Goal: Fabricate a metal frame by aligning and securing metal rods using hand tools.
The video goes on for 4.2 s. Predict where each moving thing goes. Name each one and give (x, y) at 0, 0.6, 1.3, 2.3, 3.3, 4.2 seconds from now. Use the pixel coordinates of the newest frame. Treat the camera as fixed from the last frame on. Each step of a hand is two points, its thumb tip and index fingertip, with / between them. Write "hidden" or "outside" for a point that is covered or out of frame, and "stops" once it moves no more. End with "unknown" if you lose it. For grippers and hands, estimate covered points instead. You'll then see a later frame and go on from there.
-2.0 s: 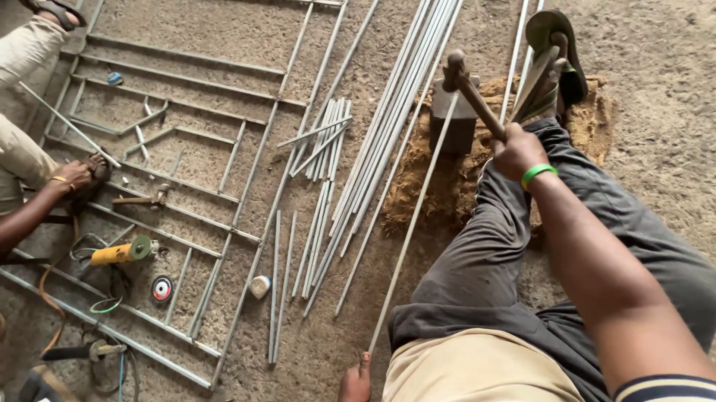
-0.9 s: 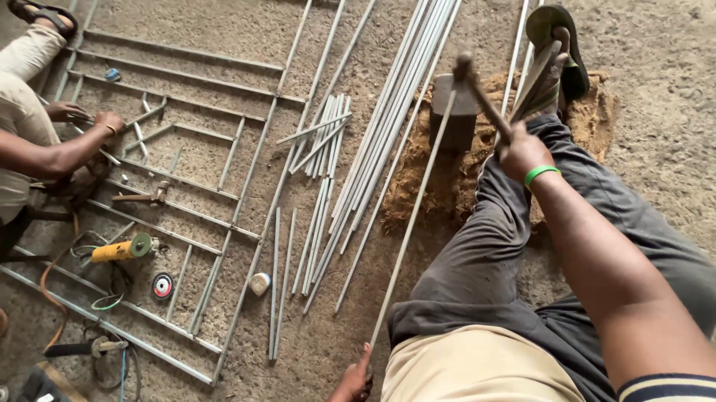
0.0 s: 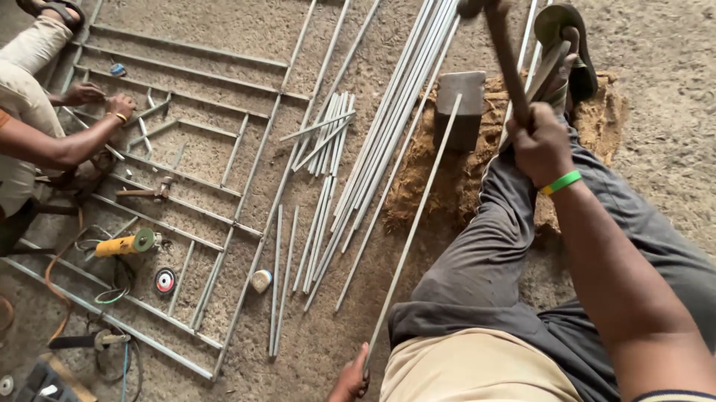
long square metal rod: (412, 229) (419, 216) (429, 186) (485, 117) (485, 102) (427, 189)
wooden-handled hammer: (507, 61) (499, 150) (497, 190) (499, 191) (513, 176) (596, 57)
left hand: (364, 341)/(364, 371) (378, 324)/(374, 353) (398, 331)/(392, 338) (492, 112)/(498, 120) (498, 73)/(496, 90) (385, 305)/(383, 332)
right hand: (512, 124)/(522, 122) (503, 195)/(515, 190) (507, 221)/(521, 224) (506, 220)/(519, 224) (514, 220)/(517, 227) (541, 113)/(548, 106)

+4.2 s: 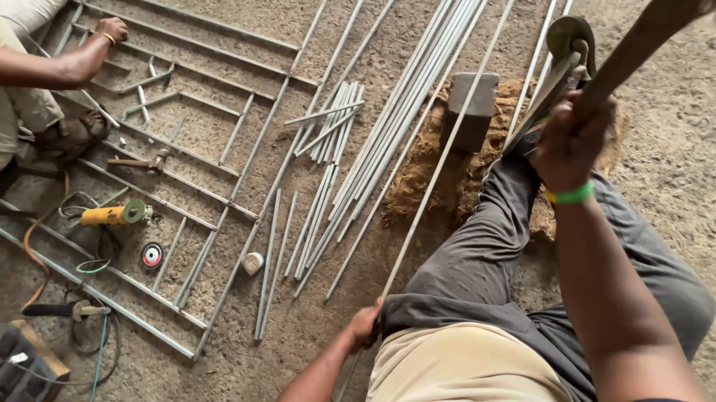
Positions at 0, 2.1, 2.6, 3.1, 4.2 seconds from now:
long square metal rod: (431, 184) hidden hidden (450, 159) (558, 94)
wooden-handled hammer: (621, 61) (506, 82) (529, 110) (518, 165) (519, 187)
right hand: (559, 113)/(567, 107) (517, 133)/(530, 130) (526, 163)/(539, 160) (518, 213)/(530, 214) (517, 214)/(526, 219)

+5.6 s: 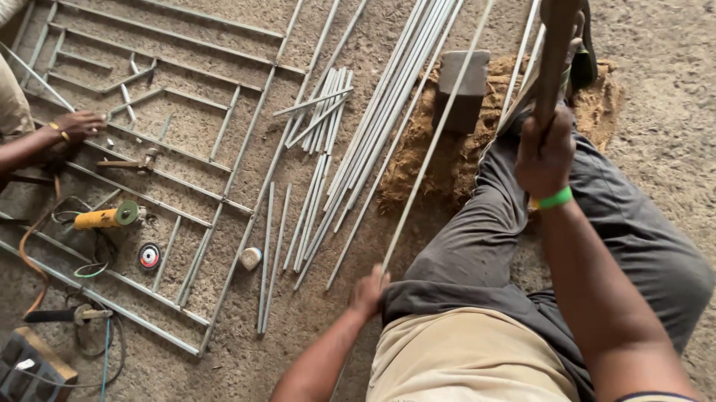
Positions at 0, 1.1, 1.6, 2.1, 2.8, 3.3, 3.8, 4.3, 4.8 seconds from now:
long square metal rod: (425, 168) (417, 210) (413, 210) (408, 209) (459, 115) (534, 55) (537, 59) (527, 63) (430, 139)
wooden-handled hammer: (553, 56) (523, 59) (508, 39) (517, 104) (491, 155) (501, 178) (500, 177) (494, 168) (518, 130)
left hand: (388, 273)/(382, 269) (346, 376)/(344, 396) unknown
right hand: (530, 120)/(539, 120) (512, 101)/(525, 101) (511, 106)/(524, 101) (514, 163)/(525, 162) (505, 197)/(517, 194) (509, 204)/(517, 202) (509, 205)/(519, 204) (510, 202)/(511, 204) (517, 186)/(524, 187)

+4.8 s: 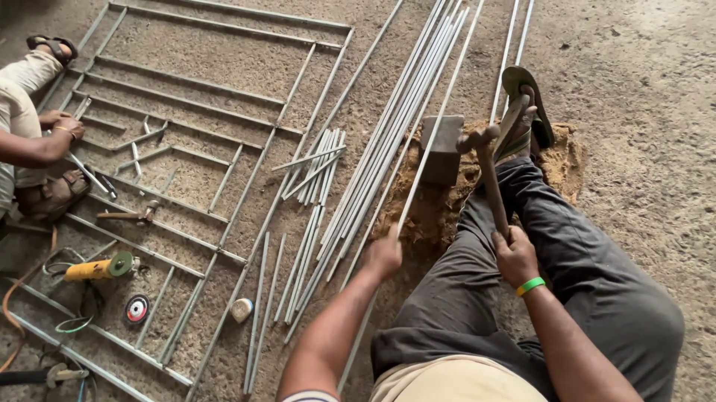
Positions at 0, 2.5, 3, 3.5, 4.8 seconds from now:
long square metal rod: (414, 190) (396, 244) (426, 191) (494, 138) (424, 175)
wooden-handled hammer: (491, 182) (477, 149) (478, 168) (492, 199) (489, 123)
left hand: (398, 243)/(394, 223) outside (426, 206)/(429, 211) (466, 88)/(501, 109) (383, 307)/(377, 284)
right hand: (495, 232)/(501, 234) (484, 201)/(498, 199) (482, 218)/(495, 217) (484, 216)/(498, 206) (490, 183)/(493, 190)

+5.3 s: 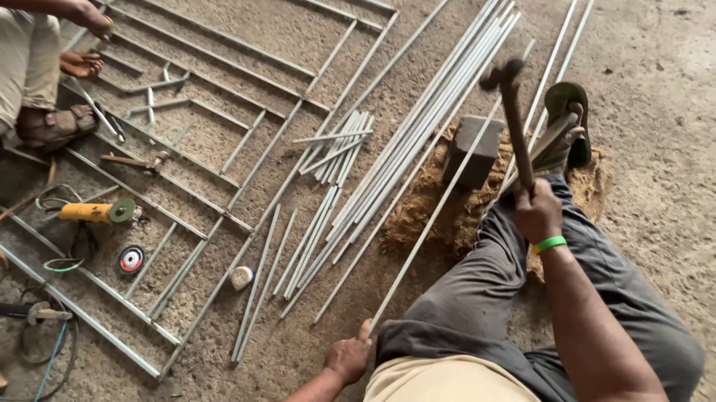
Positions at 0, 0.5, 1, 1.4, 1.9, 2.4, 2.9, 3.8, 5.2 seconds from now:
long square metal rod: (441, 201) (433, 225) (437, 214) (441, 202) (517, 150) (554, 135) (557, 132) (460, 173) (467, 172)
wooden-handled hammer: (516, 128) (528, 140) (519, 157) (509, 178) (522, 193) (528, 192) (528, 193) (523, 176) (535, 120)
left hand: (369, 345)/(366, 319) (352, 380)/(350, 353) unknown
right hand: (521, 189)/(529, 189) (527, 194)/(536, 195) (518, 207)/(531, 208) (510, 227)/(524, 219) (517, 220)/(521, 218) (518, 212)/(524, 211) (519, 212)/(525, 212) (522, 220)/(525, 218) (530, 172)/(536, 173)

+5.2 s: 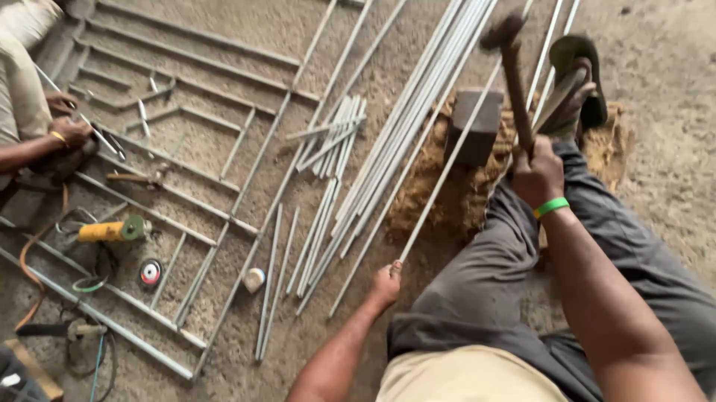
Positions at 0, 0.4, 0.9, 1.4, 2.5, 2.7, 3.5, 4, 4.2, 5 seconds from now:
long square metal rod: (456, 151) (453, 158) (431, 200) (429, 196) (542, 117) (562, 111) (474, 140) (432, 178) (432, 179) (462, 147)
wooden-handled hammer: (516, 89) (509, 101) (525, 83) (516, 141) (507, 191) (509, 197) (548, 166) (543, 164) (539, 167) (560, 70)
left hand: (398, 261)/(397, 273) (379, 296)/(381, 309) (359, 344)/(363, 347) (363, 333)/(365, 335) (521, 56)/(547, 80) (514, 33)/(574, 71) (474, 169)/(476, 160) (380, 308)/(379, 287) (385, 311)/(380, 294) (430, 203)/(425, 219)
right hand: (517, 148)/(524, 147) (513, 156)/(522, 154) (515, 148)/(525, 147) (513, 192)/(525, 193) (510, 226)/(518, 231) (510, 225)/(517, 232) (529, 218)/(534, 220) (530, 207)/(532, 212) (530, 210)/(533, 213) (539, 127)/(549, 125)

